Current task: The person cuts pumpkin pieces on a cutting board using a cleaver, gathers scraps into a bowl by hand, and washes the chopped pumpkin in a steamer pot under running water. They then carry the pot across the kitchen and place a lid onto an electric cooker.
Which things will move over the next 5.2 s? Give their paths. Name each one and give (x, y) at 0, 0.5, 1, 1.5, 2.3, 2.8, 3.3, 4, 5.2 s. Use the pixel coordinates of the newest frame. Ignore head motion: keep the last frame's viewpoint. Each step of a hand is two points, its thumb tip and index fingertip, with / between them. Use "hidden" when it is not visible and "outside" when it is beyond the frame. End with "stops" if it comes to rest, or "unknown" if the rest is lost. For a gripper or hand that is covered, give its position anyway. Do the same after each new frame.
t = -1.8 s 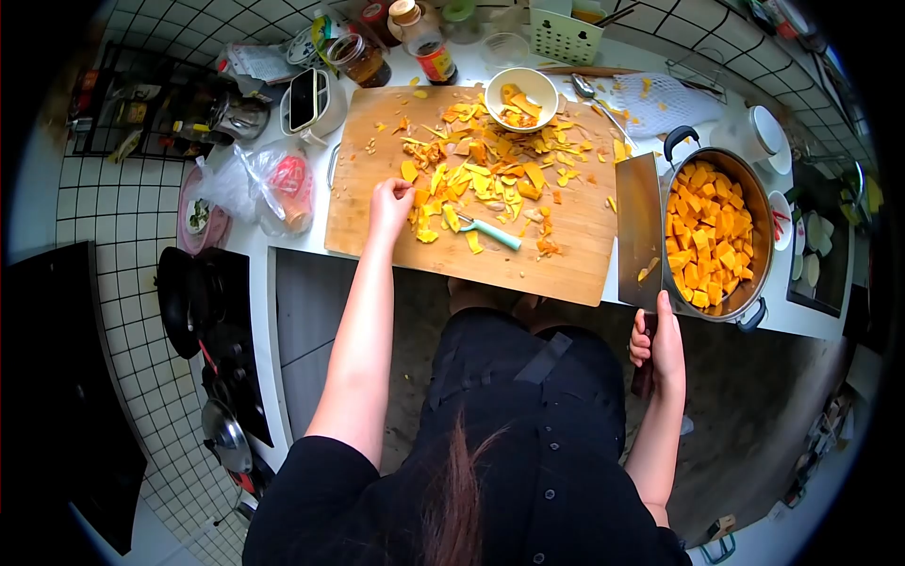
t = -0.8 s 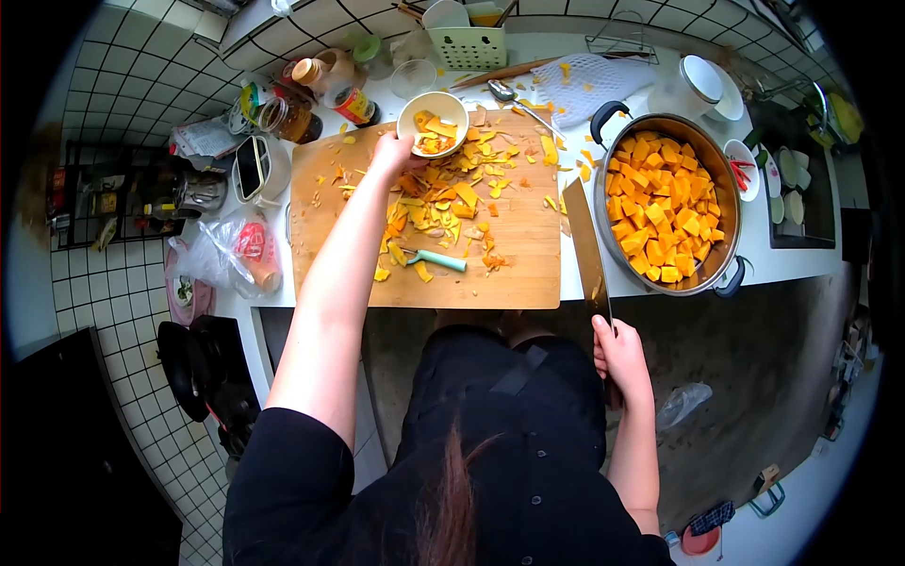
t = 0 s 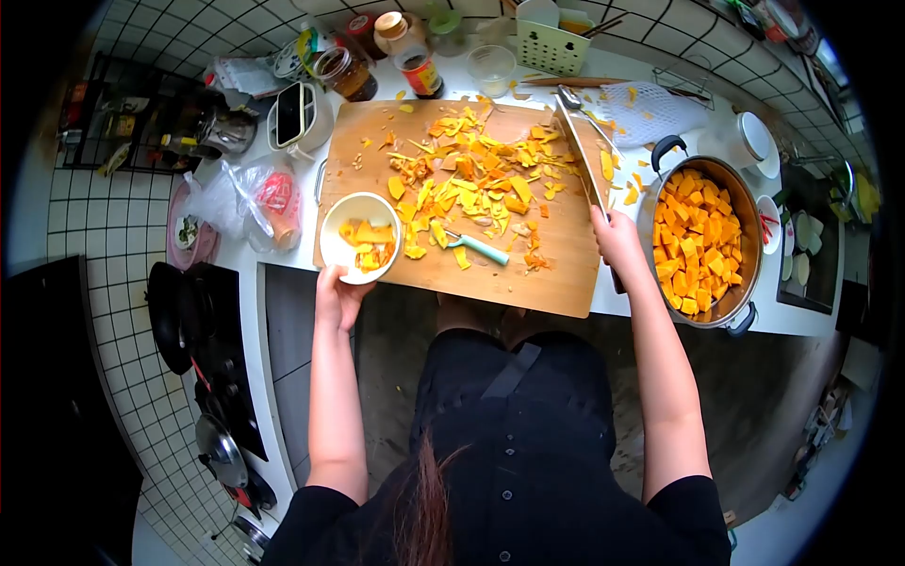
cleaver with wooden handle: (584, 173) (498, 179) (535, 167) (550, 193) (517, 199) (563, 229) (558, 193) (552, 189) (552, 189)
small white scrap bowl: (361, 238) (357, 290) (355, 298) (367, 292) (301, 290) (322, 274) (336, 280) (335, 225) (337, 193)
pile of pumpkin peel scraps: (470, 181) (449, 183) (443, 184) (443, 184) (443, 184) (443, 184) (443, 184) (426, 178) (427, 179)
left hand: (343, 266)/(354, 248) (344, 316)/(354, 298) (342, 324)/(351, 305) (354, 318)/(358, 298) (286, 310)/(295, 291) (304, 294)/(314, 273) (320, 305)/(324, 282) (322, 244)/(326, 232) (290, 208)/(305, 202)
right hand: (591, 209)/(595, 230) (513, 224)/(531, 248) (541, 211)/(560, 227) (556, 241)/(563, 264) (516, 242)/(508, 266) (573, 256)/(555, 278) (563, 248)/(583, 247) (420, 197)/(441, 152) (320, 200)/(316, 177)

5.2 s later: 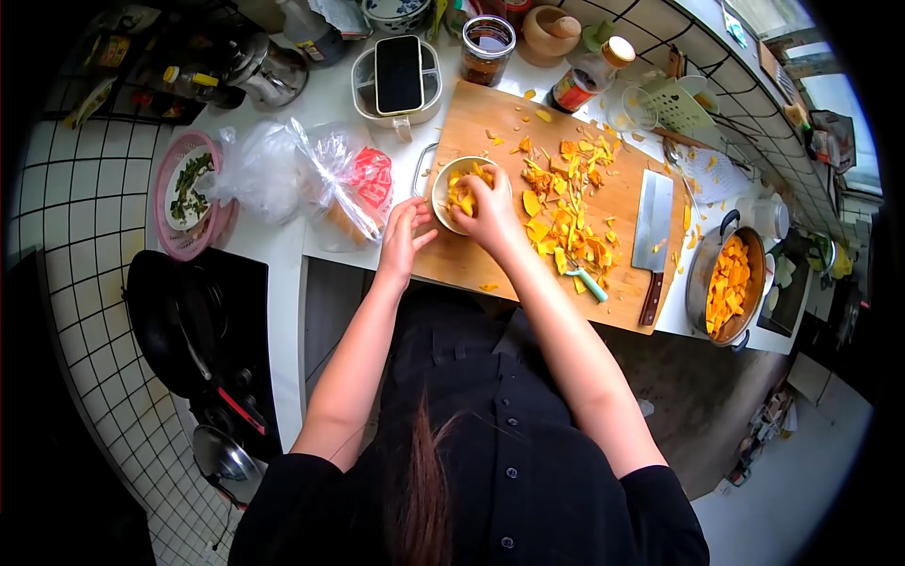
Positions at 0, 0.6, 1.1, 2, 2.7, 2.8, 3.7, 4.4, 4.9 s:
mint green peeler: (588, 283) (588, 283) (588, 283) (588, 283) (614, 261) (614, 235) (618, 163) stops
pile of pumpkin peel scraps: (568, 205) (568, 205) (568, 205) (568, 218) (578, 228) (578, 228) (586, 232) (598, 212) (588, 205)
left hand: (410, 206)/(421, 199) (432, 210)/(429, 198) (479, 235)/(486, 234) (539, 224)/(522, 194) (539, 216)/(526, 186) (542, 213)/(527, 183) (547, 201)/(538, 173) (589, 212)/(587, 190) (574, 199)/(580, 184)
right hand: (460, 206)/(464, 178) (466, 202)/(471, 193) (613, 168)/(622, 152) (597, 219)/(601, 199) (638, 280)/(640, 275) (640, 260)/(640, 265) (632, 233)/(639, 218) (603, 220)/(611, 206) (594, 207)/(591, 186)

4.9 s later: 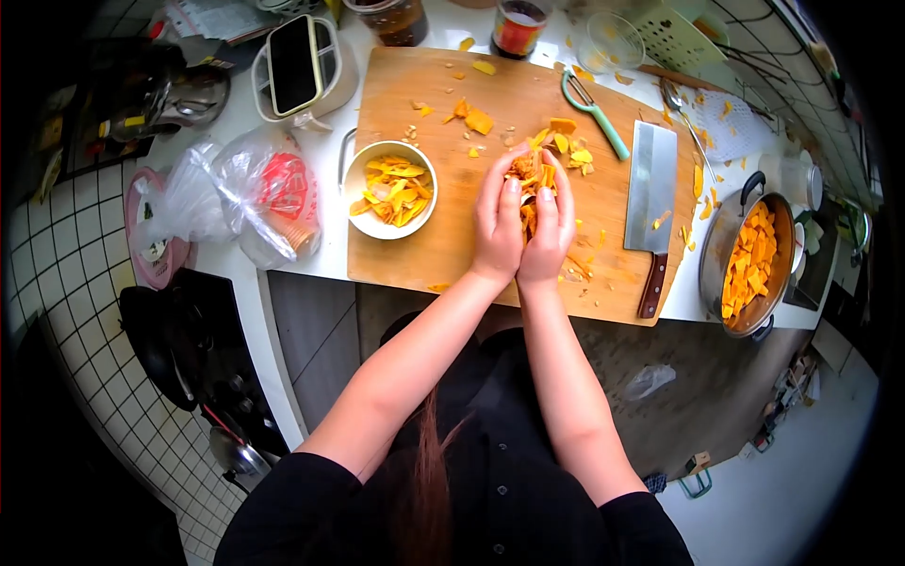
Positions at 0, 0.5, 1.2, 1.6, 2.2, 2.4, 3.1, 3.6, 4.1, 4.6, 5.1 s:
pile of pumpkin peel scraps: (527, 191) (378, 181) (370, 180) (365, 182) (369, 189) (371, 189) (379, 189) stops
left hand: (513, 181)/(524, 156) (342, 189)/(364, 154) (338, 179)/(351, 158) (329, 187)/(343, 150) (319, 196)/(342, 150) (335, 194)/(345, 143) (326, 178)/(341, 151) (281, 187)/(338, 164) (299, 182)/(332, 156) (339, 223)/(348, 236) (377, 239)/(390, 244)
right hand: (544, 189)/(544, 157) (385, 183)/(389, 153) (381, 177)/(374, 157) (376, 179)/(375, 159) (377, 178)/(375, 141) (365, 185)/(364, 146) (400, 178)/(396, 141) (359, 207)/(354, 172) (356, 209)/(359, 180) (578, 274)/(604, 254) (513, 250)/(572, 227)

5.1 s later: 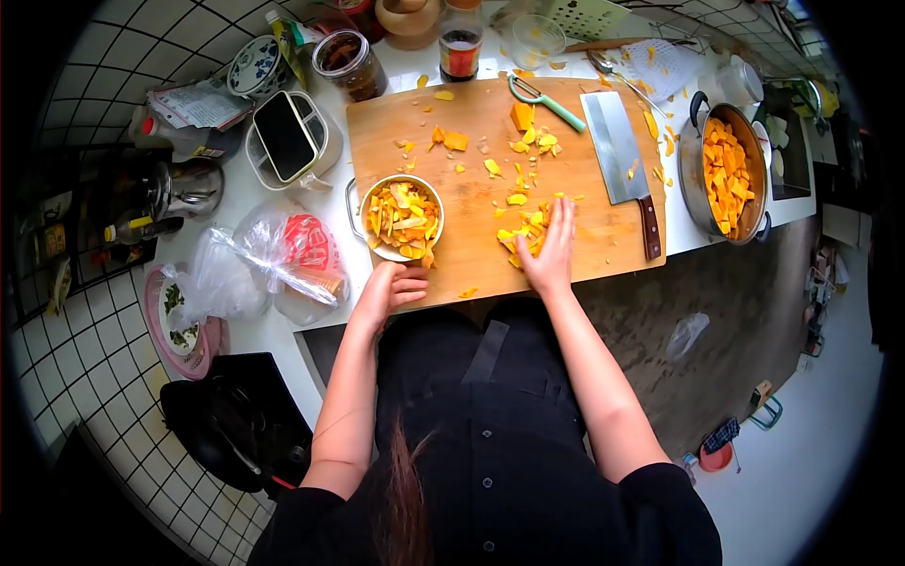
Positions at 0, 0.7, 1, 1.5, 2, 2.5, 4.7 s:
left hand: (402, 263)/(414, 266) (383, 247)/(398, 241) (361, 262)/(377, 256) (348, 264)/(363, 257) (340, 267)/(355, 260) (331, 272)/(347, 262) unknown
right hand: (519, 237)/(560, 200) (518, 199)/(520, 184) (518, 177)/(524, 172) (375, 207)/(378, 196) (371, 227)/(366, 209) (371, 230)/(367, 185) unknown

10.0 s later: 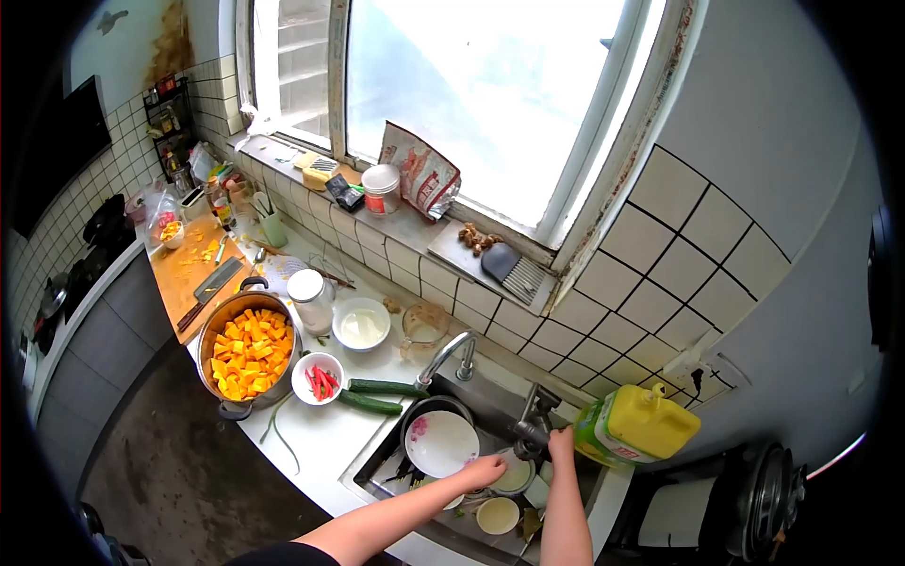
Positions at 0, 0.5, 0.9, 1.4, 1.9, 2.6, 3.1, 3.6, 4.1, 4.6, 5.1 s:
steel steamer pot of pumpkin chunks: (249, 350) (249, 350) (249, 350) (248, 350) (254, 351) (257, 350) (245, 351) (192, 405) (252, 532) (390, 542) (426, 528)
left hand: (507, 469)/(505, 466) (333, 478)/(337, 476) (230, 465)/(228, 471) (223, 392)/(233, 404) (229, 390)/(239, 395) (235, 391)/(242, 394) (218, 387)/(227, 386) (170, 448)/(183, 436) outside outside outside
right hand: (551, 432)/(565, 423) (510, 502)/(522, 489) (471, 537)/(481, 529) (445, 541)/(454, 535) (441, 544)/(453, 536) (445, 548)/(455, 536) (448, 550)/(457, 535) (448, 540)/(455, 535) (417, 530)/(414, 514) outside/(467, 535) (500, 558)/(496, 532)

